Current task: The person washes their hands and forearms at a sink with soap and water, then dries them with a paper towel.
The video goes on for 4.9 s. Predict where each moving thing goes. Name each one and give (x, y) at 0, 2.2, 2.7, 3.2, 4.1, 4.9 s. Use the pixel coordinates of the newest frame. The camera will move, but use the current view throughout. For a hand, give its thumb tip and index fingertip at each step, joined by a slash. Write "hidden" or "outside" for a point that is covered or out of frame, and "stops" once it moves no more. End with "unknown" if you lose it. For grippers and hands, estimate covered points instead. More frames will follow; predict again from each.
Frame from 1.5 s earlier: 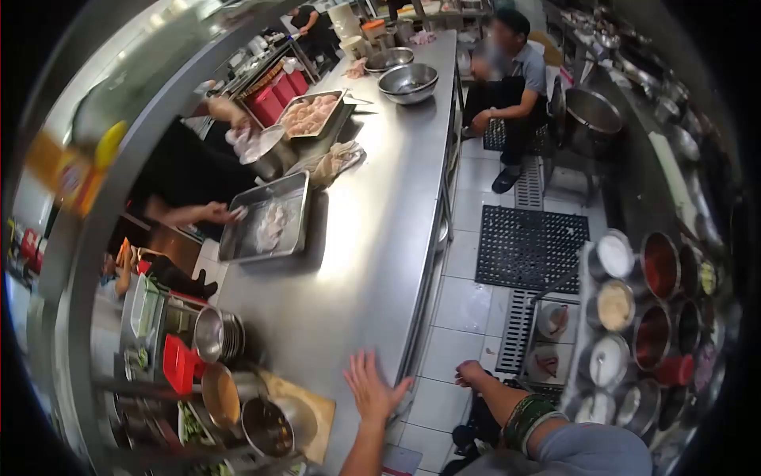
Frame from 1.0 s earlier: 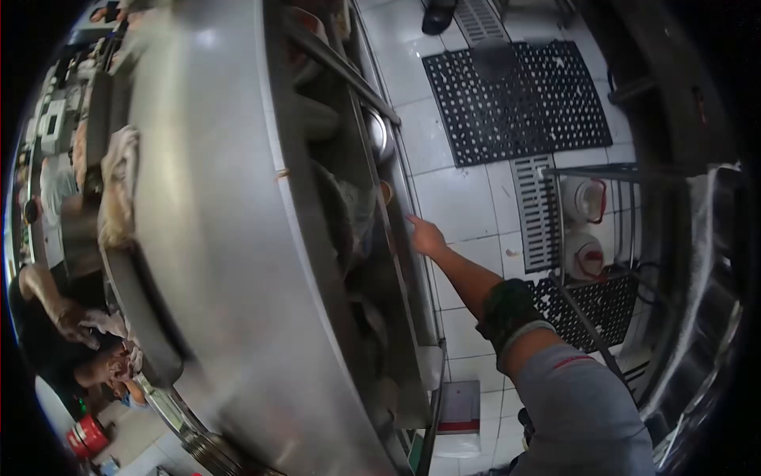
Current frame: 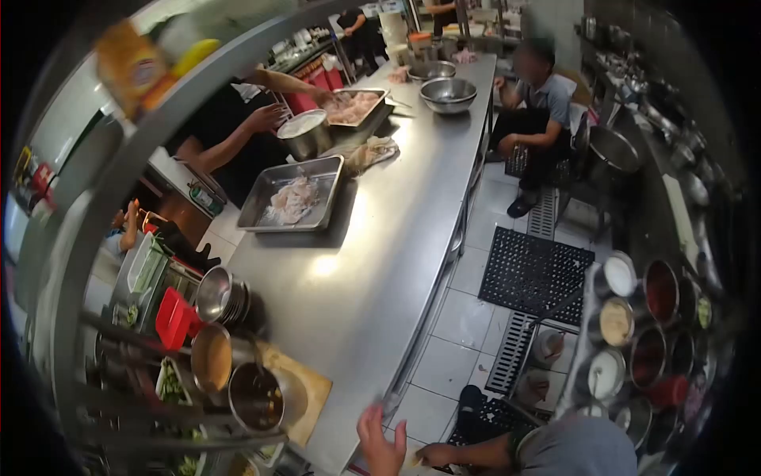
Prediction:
paper cup: (413, 461) hidden hidden hidden (98, 397) (98, 396)

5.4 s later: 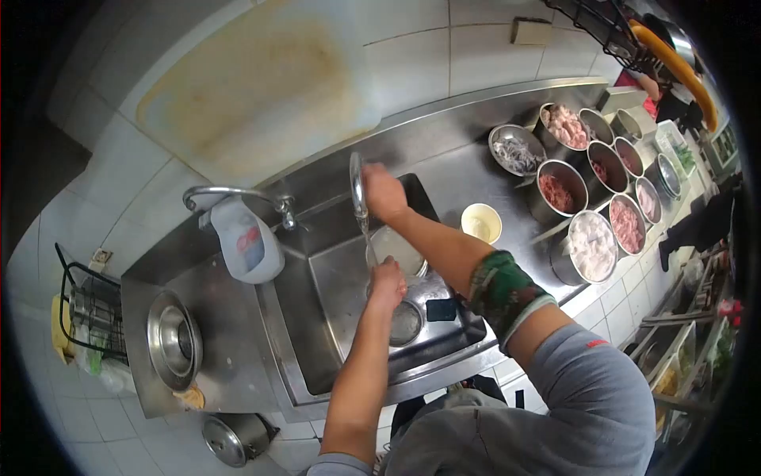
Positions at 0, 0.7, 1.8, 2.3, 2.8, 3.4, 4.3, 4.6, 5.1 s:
left hand: (393, 259)/(397, 266) (409, 285)/(401, 276) (437, 302)/(417, 285) (369, 285)/(381, 312) (377, 315)/(384, 302) (433, 318)/(405, 286) (336, 290)/(357, 304) (379, 340)/(393, 328) (410, 352)/(412, 345)
right hand: (361, 190)/(368, 180) (406, 274)/(379, 276) (408, 298)/(370, 306) (378, 303)/(373, 300) (392, 276)/(374, 290) (416, 286)/(381, 276) (366, 315)/(355, 307) (411, 281)/(406, 305) (363, 339)/(359, 321)

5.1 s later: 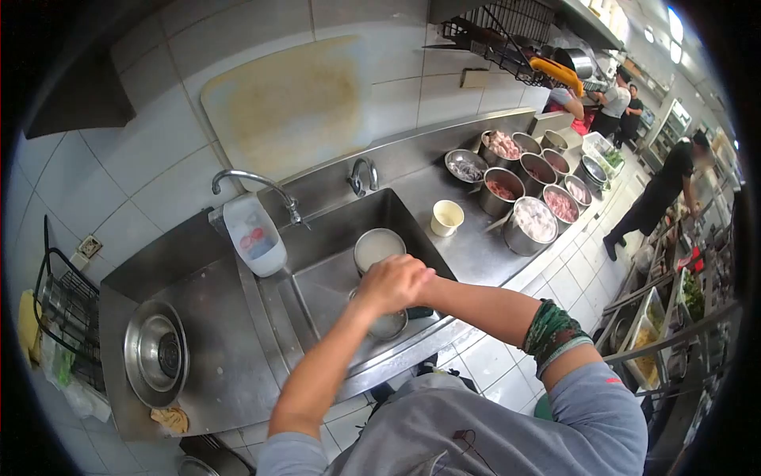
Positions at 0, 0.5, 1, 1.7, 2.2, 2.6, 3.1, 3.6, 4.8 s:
left hand: (425, 272)/(422, 276) (394, 243)/(388, 222) (425, 246)/(403, 229) (401, 249)/(412, 237) (429, 250)/(409, 226) (439, 258)/(419, 242) (423, 249)/(413, 244) (439, 273)/(420, 250) (402, 268)/(405, 250)
right hand: (373, 298)/(366, 286) (399, 232)/(368, 235) (428, 225)/(394, 223) (416, 226)/(406, 240) (426, 229)/(393, 225) (424, 230)/(395, 233) (412, 240)/(389, 236) (415, 237)/(392, 233) (383, 254)/(364, 259)

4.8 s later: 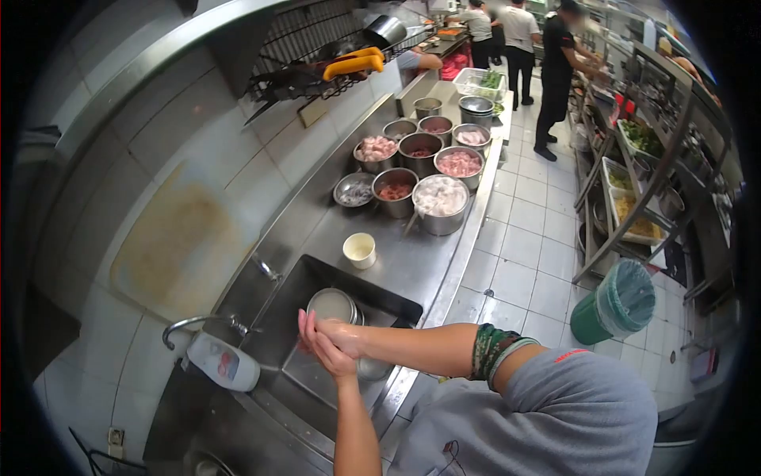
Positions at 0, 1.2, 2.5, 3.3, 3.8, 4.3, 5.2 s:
left hand: (318, 335)/(316, 316) (341, 310)/(332, 298) (360, 314)/(359, 320) (369, 315)/(365, 327) (333, 327)/(317, 307) (275, 315)/(290, 314) (377, 316)/(350, 297)
right hand: (308, 326)/(299, 337) (329, 303)/(312, 326) (314, 364)/(318, 356) (313, 377)/(324, 370) (309, 328)/(300, 329) (294, 289)/(278, 328) (327, 277)/(307, 290)

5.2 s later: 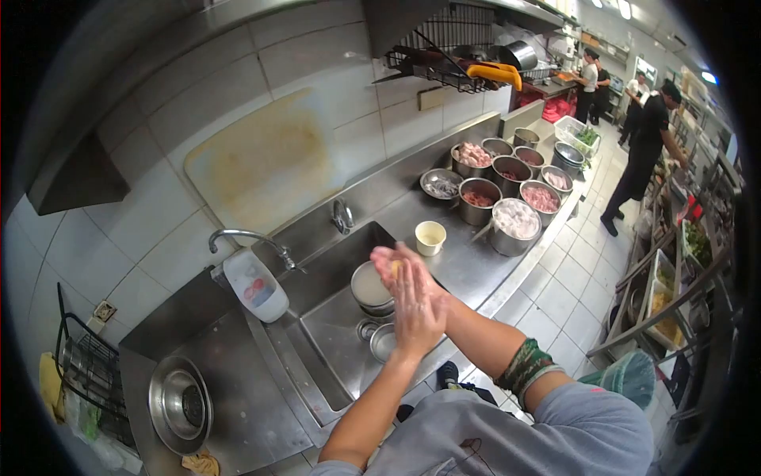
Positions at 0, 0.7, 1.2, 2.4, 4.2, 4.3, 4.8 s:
left hand: (443, 292)/(425, 266) (440, 290)/(433, 295) (358, 267)/(359, 263) (323, 243)/(335, 251) (426, 284)/(428, 277) (436, 276)/(437, 273) (446, 258)/(439, 261)
right hand: (405, 243)/(381, 247) (376, 297)/(376, 305) (358, 282)/(349, 281) (351, 295)/(354, 276) (364, 291)/(369, 297) (371, 307)/(375, 309) (366, 289)/(365, 290)

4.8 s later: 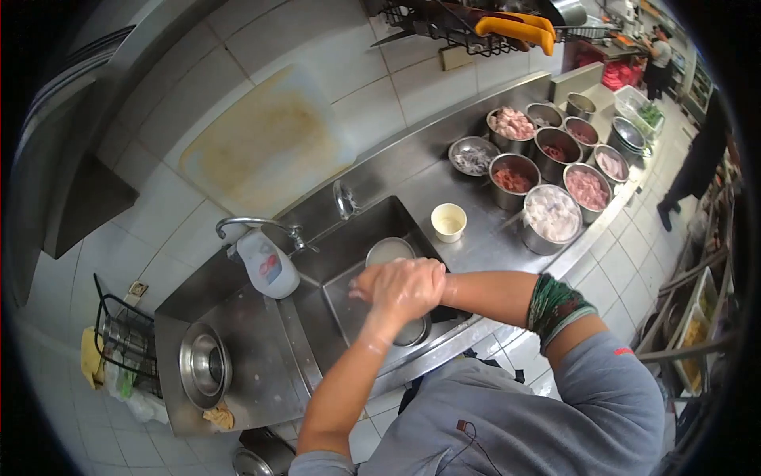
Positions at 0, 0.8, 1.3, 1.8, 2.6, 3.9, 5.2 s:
left hand: (437, 274)/(432, 273) (371, 282)/(361, 285) (301, 265)/(315, 276) (297, 236)/(312, 249) (387, 258)/(365, 249) (416, 269)/(412, 276) (398, 267)/(393, 268)
right hand: (354, 290)/(356, 288) (332, 330)/(344, 320) (342, 326)/(328, 305) (323, 321)/(316, 315) (382, 256)/(359, 243) (361, 310)/(363, 307) (354, 300)/(349, 292)

